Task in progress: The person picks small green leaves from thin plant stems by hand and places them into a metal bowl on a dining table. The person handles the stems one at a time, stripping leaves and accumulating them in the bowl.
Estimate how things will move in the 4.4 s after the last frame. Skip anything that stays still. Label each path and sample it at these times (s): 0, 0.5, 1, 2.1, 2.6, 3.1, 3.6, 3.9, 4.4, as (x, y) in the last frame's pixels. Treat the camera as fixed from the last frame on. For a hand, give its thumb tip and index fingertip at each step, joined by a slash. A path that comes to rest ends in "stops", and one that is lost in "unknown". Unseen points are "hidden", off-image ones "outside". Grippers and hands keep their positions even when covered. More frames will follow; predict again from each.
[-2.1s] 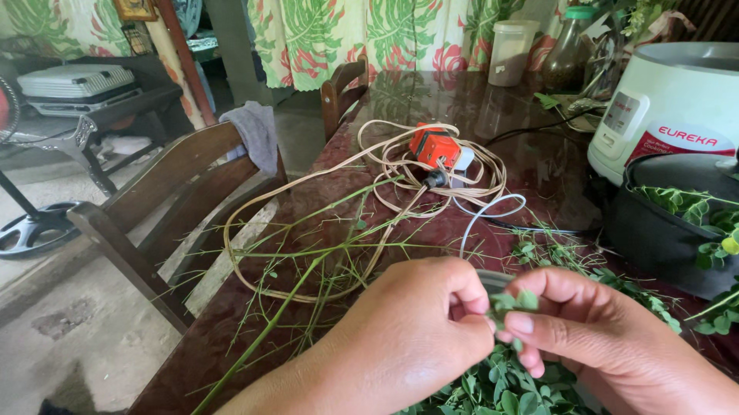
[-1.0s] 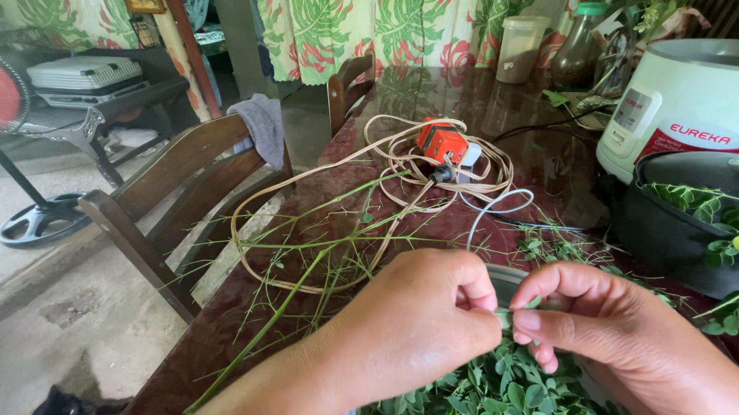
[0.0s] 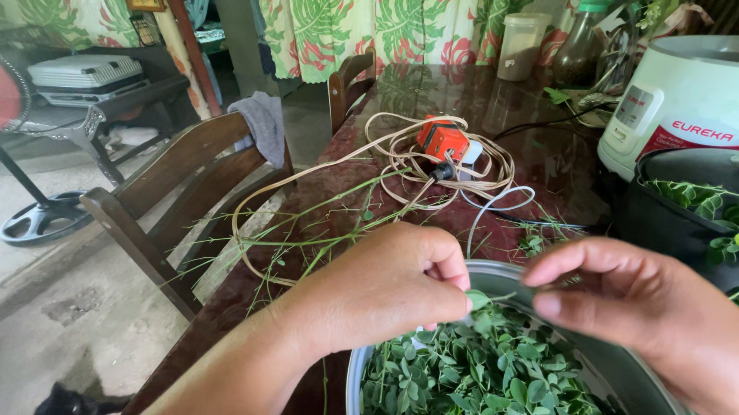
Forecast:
small green leafy sprig: (482, 300) (497, 320) (487, 311) (474, 339) hidden hidden hidden hidden hidden
left hand: (461, 311)/(455, 303) (476, 327)/(471, 319) (459, 322)/(453, 310) (462, 328)/(485, 311) (468, 343)/(506, 301) (485, 315)/(529, 266) (495, 386)/(515, 388) (499, 344)/(489, 339) (528, 332)/(525, 280)
right hand: (550, 304)/(539, 274) (533, 331)/(527, 317) (547, 320)/(537, 308) (573, 262)/(568, 265) (571, 259)/(575, 243) (549, 284)/(557, 263) (547, 314)/(535, 289) (552, 302)/(542, 290) (542, 338)/(538, 325)

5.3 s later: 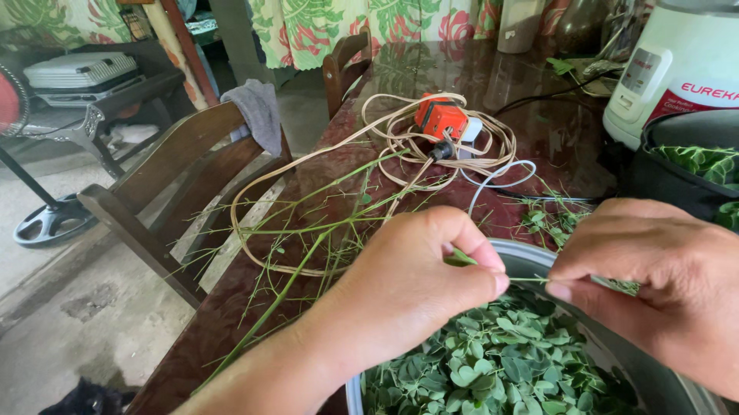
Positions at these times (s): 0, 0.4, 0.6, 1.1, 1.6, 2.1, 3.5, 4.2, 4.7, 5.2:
small green leafy sprig: (517, 279) (534, 285) (520, 283) hidden hidden hidden hidden hidden hidden hidden
small green leafy sprig: hidden hidden hidden hidden hidden hidden (518, 303) (496, 259) (490, 251) (485, 256)
left hand: (496, 288)/(486, 282) (524, 285)/(500, 261) (495, 285)/(490, 279) (444, 284)/(436, 267) (459, 227)/(461, 216) (459, 242)/(459, 224) (516, 313)/(502, 312) (501, 269)/(484, 275) (475, 263)/(464, 268) (473, 269)/(463, 266)
right hand: (564, 294)/(559, 283) (557, 296)/(551, 284) (540, 297)/(536, 284) outside outside/(402, 356) (525, 388)/(466, 371) (499, 371)/(483, 341) (521, 252)/(508, 254) (537, 249)/(525, 244) (523, 268)/(504, 249)

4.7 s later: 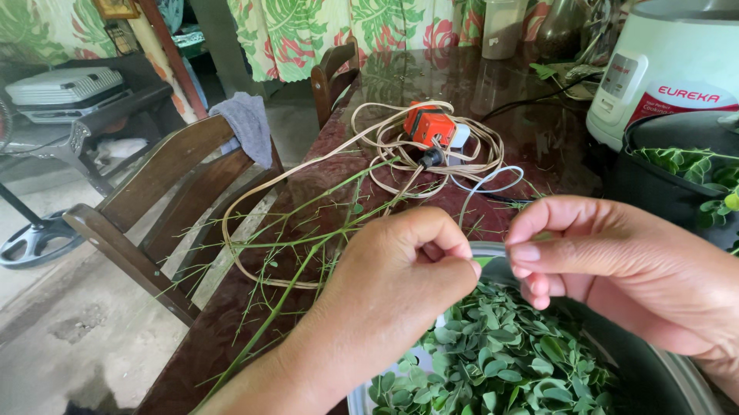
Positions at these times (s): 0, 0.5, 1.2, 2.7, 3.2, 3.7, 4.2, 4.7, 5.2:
small green leafy sprig: hidden hidden hidden hidden hidden (483, 308) (492, 293) (494, 274) (487, 275)
left hand: (468, 274)/(458, 279) (466, 280)/(457, 277) (411, 255)/(430, 257) (409, 204)/(402, 209) (412, 224)/(395, 222) (464, 275)/(448, 279) (483, 307)/(457, 280) (490, 317)/(496, 296) (469, 307)/(463, 287)
right hand: (528, 257)/(517, 251) (515, 275)/(497, 257) (509, 269)/(499, 268) (488, 289)/(458, 268) outside (500, 282)/(490, 274) (505, 267)/(499, 262) (514, 240)/(503, 243) (493, 286)/(494, 279)

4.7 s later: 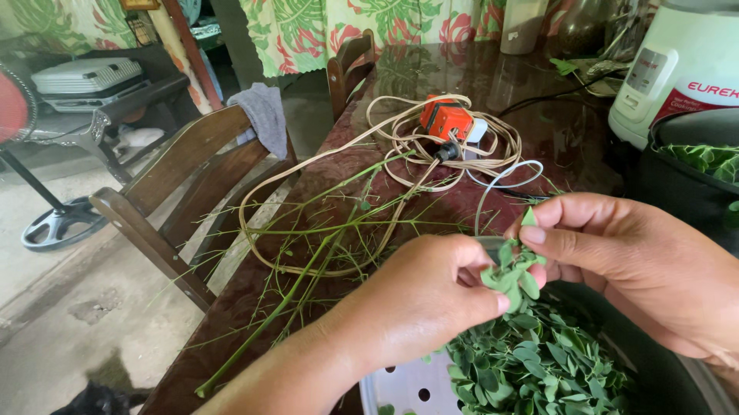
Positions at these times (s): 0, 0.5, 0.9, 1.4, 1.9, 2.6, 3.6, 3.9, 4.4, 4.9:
small green leafy sprig: (515, 267) (507, 268) (503, 263) (519, 254) (489, 285) (499, 286) hidden hidden hidden hidden
small green leafy sprig: hidden hidden hidden hidden hidden hidden hidden hidden (489, 260) (494, 301)
left hand: (511, 309)/(517, 290) (490, 298)/(484, 279) (490, 294)/(474, 295) (478, 300)/(471, 295) (474, 301)/(464, 295) (497, 296)/(480, 283) (416, 215)/(408, 205) (419, 227)/(406, 224) (481, 277)/(462, 220) (487, 309)/(501, 210)
right hand: (535, 234)/(523, 237) (513, 280)/(514, 273) (516, 286)/(505, 267) (534, 271)/(527, 258) (532, 307)/(522, 282) (515, 267)/(515, 276) (489, 281)/(484, 247) (497, 322)/(469, 273) (546, 240)/(519, 236) (514, 296)/(492, 262)

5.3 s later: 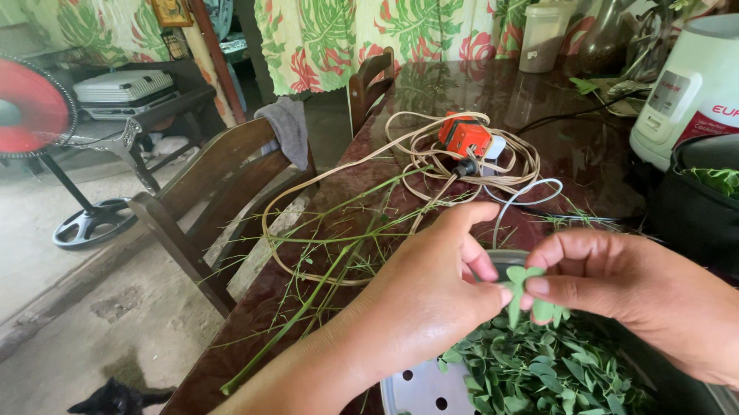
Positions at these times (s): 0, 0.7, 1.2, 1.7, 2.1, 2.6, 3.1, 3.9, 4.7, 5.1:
small green leafy sprig: (529, 290) (535, 303) (538, 291) (522, 272) (476, 271) (502, 297) (507, 306) hidden hidden hidden
left hand: (507, 295)/(489, 216) (505, 301)/(491, 294) (508, 301)/(497, 296) (484, 279)/(479, 279) (458, 272)/(453, 272) (480, 299)/(476, 295) (488, 311)/(486, 306) (401, 226)/(390, 209) (474, 266)/(469, 259) (497, 407)/(474, 379)
right hand: (536, 288)/(535, 279) (532, 296)/(517, 273) (532, 300)/(529, 286) (552, 278)/(547, 270) (572, 259)/(569, 250) (526, 310)/(519, 289) (537, 290)/(520, 287) (531, 360)/(496, 299) (568, 306)/(547, 281) (551, 321)/(533, 300)

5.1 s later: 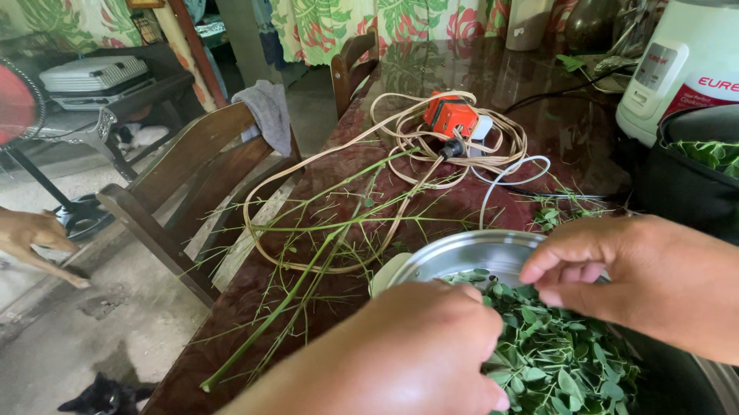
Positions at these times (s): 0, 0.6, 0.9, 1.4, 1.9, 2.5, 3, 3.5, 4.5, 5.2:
small green leafy sprig: hidden (506, 324) (508, 271) (511, 271) (504, 282) (502, 296) hidden hidden hidden hidden
left hand: (485, 395)/(461, 366) (498, 323)/(483, 314) (498, 296)/(475, 296) (499, 299)/(480, 299) (481, 298)/(468, 290) (495, 310)/(481, 305) (517, 281)/(496, 281) (405, 191)/(384, 198) (502, 279)/(484, 277) (478, 265)/(468, 257)
right hand: (539, 303)/(520, 283) (518, 330)/(505, 318) (525, 273)/(517, 269) (520, 281)/(515, 269) (545, 295)/(536, 264) (530, 295)/(525, 290) (532, 259)/(548, 290) (522, 317)/(505, 295) (509, 298)/(492, 287) (518, 296)/(510, 272)

